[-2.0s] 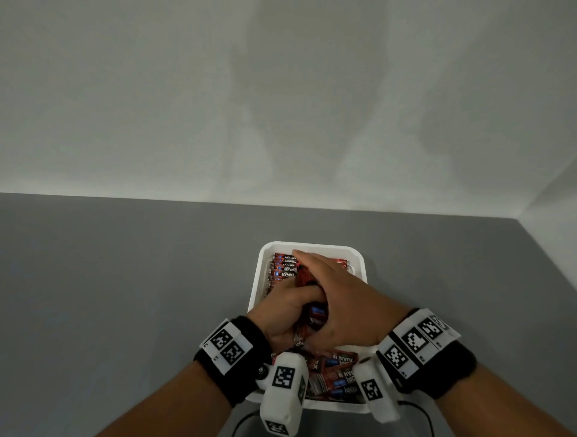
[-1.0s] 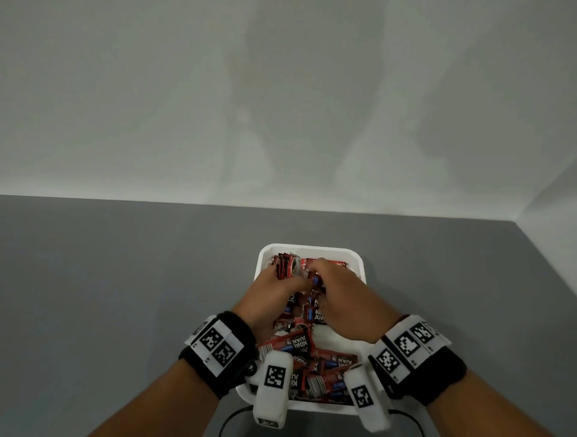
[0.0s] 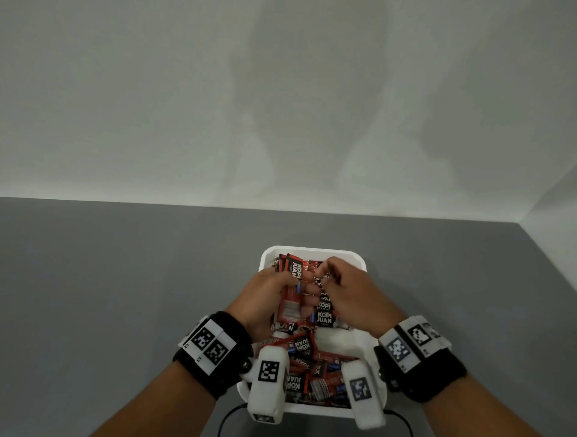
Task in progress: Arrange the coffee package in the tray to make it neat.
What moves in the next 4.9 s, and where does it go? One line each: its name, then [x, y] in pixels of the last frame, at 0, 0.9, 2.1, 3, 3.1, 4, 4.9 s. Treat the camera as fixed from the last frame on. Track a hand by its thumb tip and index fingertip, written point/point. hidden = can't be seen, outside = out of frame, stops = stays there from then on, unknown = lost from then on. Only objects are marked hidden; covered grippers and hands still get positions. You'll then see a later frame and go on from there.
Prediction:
first bunch of red coffee sachets: [289, 288] [273, 265] [272, 270] [337, 268] [329, 271] [311, 289] [288, 270]
red Kopi Juan sachet: hidden [316, 266] [312, 286] hidden hidden hidden hidden
left hand: [299, 281]/[315, 279] [303, 278]/[295, 278] [299, 284]/[297, 280] [320, 280]/[315, 284] [319, 281]/[325, 285] [325, 288]/[337, 285] [313, 269]/[313, 263]
right hand: [325, 278]/[317, 282] [318, 274]/[335, 273] [320, 286]/[333, 269] [315, 266]/[307, 265] [308, 268]/[301, 267] [304, 347]/[310, 245] [317, 291]/[320, 274]

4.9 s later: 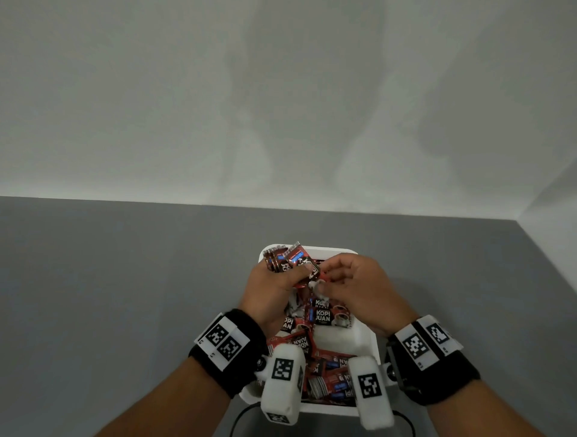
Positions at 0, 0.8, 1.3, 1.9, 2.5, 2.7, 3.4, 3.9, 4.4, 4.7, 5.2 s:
first bunch of red coffee sachets: [287, 268] hidden hidden hidden [282, 294] [285, 281] [243, 286] [264, 282] [270, 286] hidden hidden
left hand: [311, 268]/[311, 261] [285, 348]/[292, 335] [288, 357]/[300, 333] [288, 356]/[300, 324] [288, 305]/[300, 298] [302, 282]/[307, 276] [249, 287]/[253, 273] [275, 286]/[280, 277] [274, 300]/[285, 298] [282, 329]/[292, 336] [290, 353]/[299, 329]
right hand: [316, 290]/[318, 273] [338, 309]/[338, 317] [326, 345]/[330, 347] [322, 349]/[322, 326] [313, 305]/[311, 293] [299, 297]/[308, 284] [302, 316]/[296, 314] [300, 287]/[296, 291] [341, 305]/[340, 316] [339, 306]/[336, 308] [325, 354]/[320, 335]

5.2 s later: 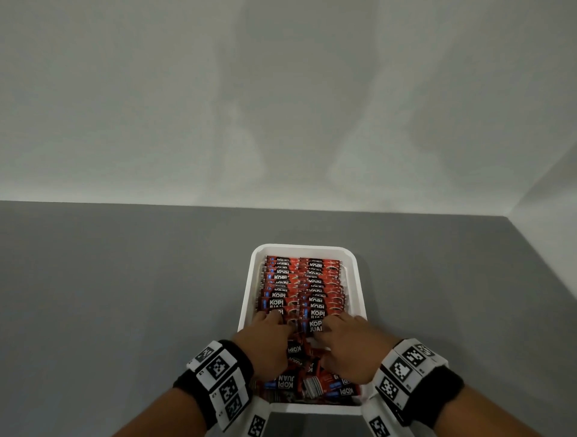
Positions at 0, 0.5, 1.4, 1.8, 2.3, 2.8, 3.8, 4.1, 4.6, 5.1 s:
first bunch of red coffee sachets: hidden hidden [255, 281] [241, 289] [267, 284] hidden hidden hidden hidden hidden
red Kopi Juan sachet: hidden hidden [291, 283] [283, 317] [276, 326] hidden hidden hidden hidden hidden
left hand: [284, 356]/[294, 331] [285, 352]/[293, 317] [283, 284]/[286, 282] [246, 304]/[251, 289] [273, 294]/[280, 287] [280, 343]/[288, 340] [287, 363]/[296, 329] [285, 365]/[295, 324] [287, 365]/[296, 320] [292, 384]/[289, 349]
right hand: [320, 356]/[314, 336] [311, 352]/[310, 325] [306, 291]/[303, 287] [301, 311]/[293, 313] [291, 293]/[285, 287] [332, 314]/[327, 318] [309, 356]/[312, 346] [306, 359]/[308, 334] [305, 357]/[306, 323] [321, 379]/[321, 360]

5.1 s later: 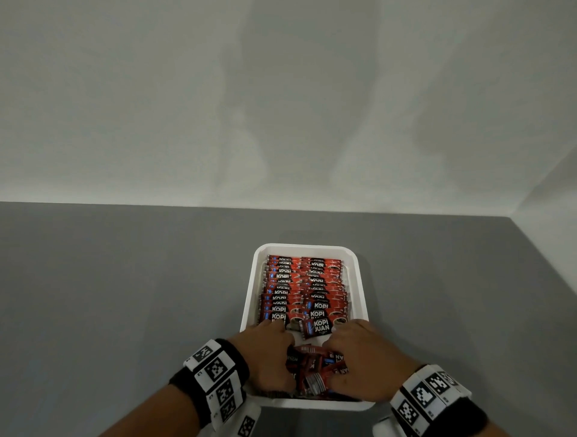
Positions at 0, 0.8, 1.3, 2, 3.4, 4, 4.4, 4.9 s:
second bunch of red coffee sachets: hidden [284, 334] [286, 317] [295, 303] [279, 276] [265, 270] [267, 267] [299, 280]
red Kopi Juan sachet: hidden hidden hidden hidden [342, 273] [356, 282] [359, 264] [351, 272]
red Kopi Juan sachet: hidden hidden hidden hidden [294, 274] [316, 275] [308, 252] hidden
left hand: [296, 381]/[292, 347] [285, 356]/[290, 346] [302, 309]/[308, 304] [307, 291]/[320, 284] [294, 273]/[309, 272] [296, 278]/[289, 276] [300, 272]/[290, 276] [307, 279]/[321, 275]
right hand: [324, 375]/[324, 357] [324, 373]/[317, 351] [288, 364]/[291, 270] [279, 351]/[282, 252] [318, 246]/[317, 257] [332, 277]/[318, 260] [327, 257]/[330, 255] [328, 262]/[322, 263]

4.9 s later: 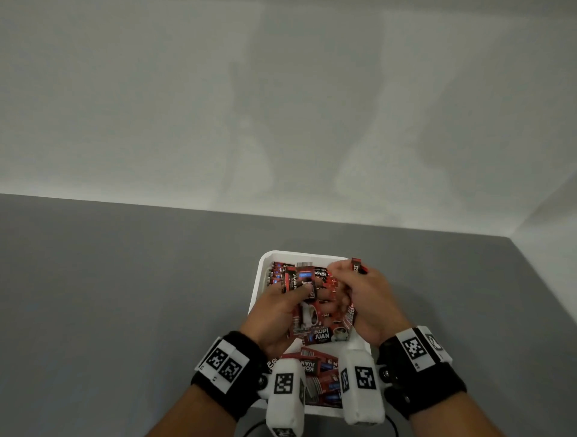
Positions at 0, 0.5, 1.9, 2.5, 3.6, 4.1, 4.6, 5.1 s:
second bunch of red coffee sachets: [304, 288] [292, 287] [291, 280] [351, 276] [326, 284] [314, 304] [298, 284] [264, 275]
left hand: [312, 288]/[325, 284] [318, 291]/[326, 286] [320, 292]/[314, 293] [317, 297]/[308, 290] [338, 298]/[316, 296] [329, 292]/[336, 284] [316, 282]/[319, 284] [295, 286]/[292, 277]
right hand: [332, 272]/[327, 273] [322, 267]/[323, 271] [327, 265]/[328, 272] [325, 277]/[322, 279] [319, 263]/[309, 268] [310, 342]/[303, 252] [312, 300]/[316, 277] [316, 298]/[317, 288]

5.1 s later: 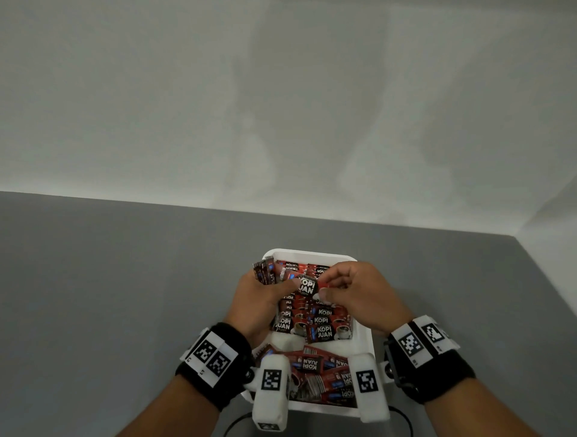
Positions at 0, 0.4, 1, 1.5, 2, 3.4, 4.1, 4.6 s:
second bunch of red coffee sachets: [266, 273] [255, 294] [254, 295] [253, 295] [268, 309] [284, 301] [264, 282] [272, 298]
red Kopi Juan sachet: [307, 287] [288, 327] hidden hidden hidden hidden hidden hidden
red Kopi Juan sachet: hidden hidden hidden hidden hidden hidden [320, 311] [323, 334]
left hand: [297, 284]/[294, 276] [262, 309]/[266, 306] [283, 337]/[286, 324] [245, 309]/[253, 307] [268, 318]/[271, 320] [292, 307]/[305, 297] [284, 295]/[287, 293] [278, 313]/[291, 307]
right hand: [319, 297]/[319, 286] [308, 328]/[298, 327] [322, 328]/[315, 320] [316, 323]/[308, 330] [308, 318]/[298, 319] [309, 315]/[309, 300] [333, 310]/[328, 312] [341, 321]/[334, 322]

